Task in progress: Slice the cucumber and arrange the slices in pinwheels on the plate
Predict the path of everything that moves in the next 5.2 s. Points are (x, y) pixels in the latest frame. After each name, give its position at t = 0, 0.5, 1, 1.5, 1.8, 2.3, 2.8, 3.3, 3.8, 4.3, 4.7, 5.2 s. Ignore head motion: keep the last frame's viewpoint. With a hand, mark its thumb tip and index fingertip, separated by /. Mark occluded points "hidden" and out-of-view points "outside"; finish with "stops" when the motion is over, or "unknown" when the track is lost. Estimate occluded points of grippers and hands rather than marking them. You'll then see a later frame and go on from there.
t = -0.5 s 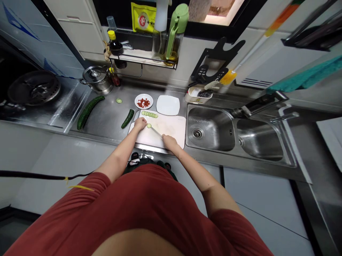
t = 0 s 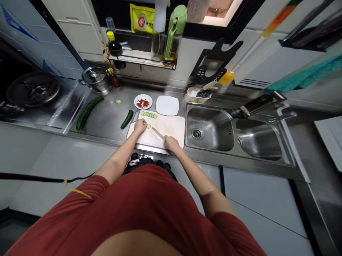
kitchen knife with black handle: (160, 136) (167, 130) (168, 130) (170, 131) (169, 133) (172, 133) (169, 133) (160, 137) (159, 136) stops
round cucumber slice: (149, 127) (148, 126) (143, 118) (142, 118) (142, 118) (142, 118) hidden hidden hidden hidden hidden hidden
round cucumber slice: (156, 117) (156, 117) (156, 117) (156, 117) (156, 116) (155, 117) (151, 124) stops
left hand: (146, 124)/(146, 123) (149, 127)/(148, 125) (141, 119)/(142, 117) (152, 118)/(153, 115) (155, 118)/(155, 116) (154, 117)/(156, 116) (150, 124)/(150, 121) (146, 124)/(147, 122) stops
right hand: (167, 142)/(165, 140) (172, 139)/(170, 137) (171, 137)/(171, 135) (170, 140)/(173, 134) (172, 142)/(175, 135) (175, 143)/(177, 142) (171, 141)/(174, 142) (163, 144)/(166, 145) (162, 144)/(165, 145) stops

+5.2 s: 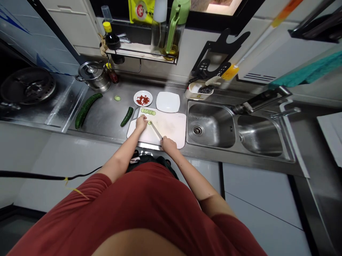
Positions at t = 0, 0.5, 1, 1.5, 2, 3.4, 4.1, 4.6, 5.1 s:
kitchen knife with black handle: (158, 132) (158, 133) (157, 131) (159, 135) (157, 132) (161, 134) (168, 131) stops
right hand: (162, 141)/(164, 141) (162, 142)/(164, 142) (161, 139)/(163, 140) (164, 144)/(166, 143) (161, 140)/(163, 140) (165, 141)/(167, 141) (171, 142)/(173, 143) stops

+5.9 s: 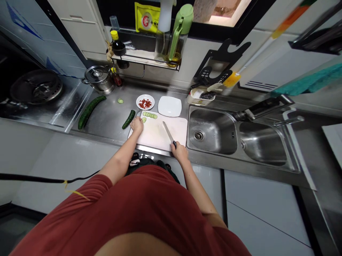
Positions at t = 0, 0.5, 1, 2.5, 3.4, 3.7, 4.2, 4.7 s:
kitchen knife with black handle: (169, 134) (170, 134) (171, 134) (164, 137) stops
round cucumber slice: (156, 117) (156, 117) (156, 117) (155, 127) stops
left hand: (141, 120)/(141, 120) (149, 119)/(150, 117) (155, 118)/(155, 116) (151, 126)/(151, 123) stops

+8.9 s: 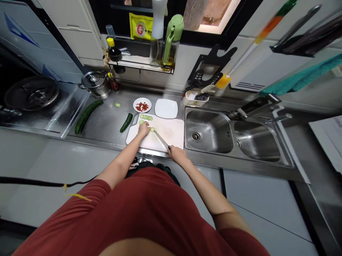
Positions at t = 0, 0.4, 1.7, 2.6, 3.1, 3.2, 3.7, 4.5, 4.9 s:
kitchen knife with black handle: (163, 141) (165, 143) (167, 135) stops
round cucumber slice: (152, 129) (153, 130) (154, 129) (139, 124) (140, 125) hidden hidden hidden hidden
round cucumber slice: (151, 119) (151, 119) (151, 119) (151, 119) (151, 119) (151, 119) (151, 119) (151, 119) (151, 127)
left hand: (150, 128)/(149, 126) (151, 128)/(151, 126) (152, 130)/(153, 129) (138, 125)/(139, 123) (138, 125)/(139, 124) (139, 124)/(139, 123) (150, 121)/(150, 117) (149, 119)/(152, 118) (150, 125)/(153, 125)

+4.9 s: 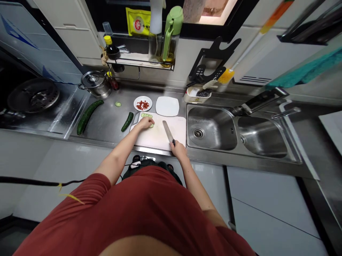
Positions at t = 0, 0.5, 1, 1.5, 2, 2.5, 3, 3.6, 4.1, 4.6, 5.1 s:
kitchen knife with black handle: (169, 133) (169, 133) (168, 134) (163, 137) (162, 138) (162, 137) stops

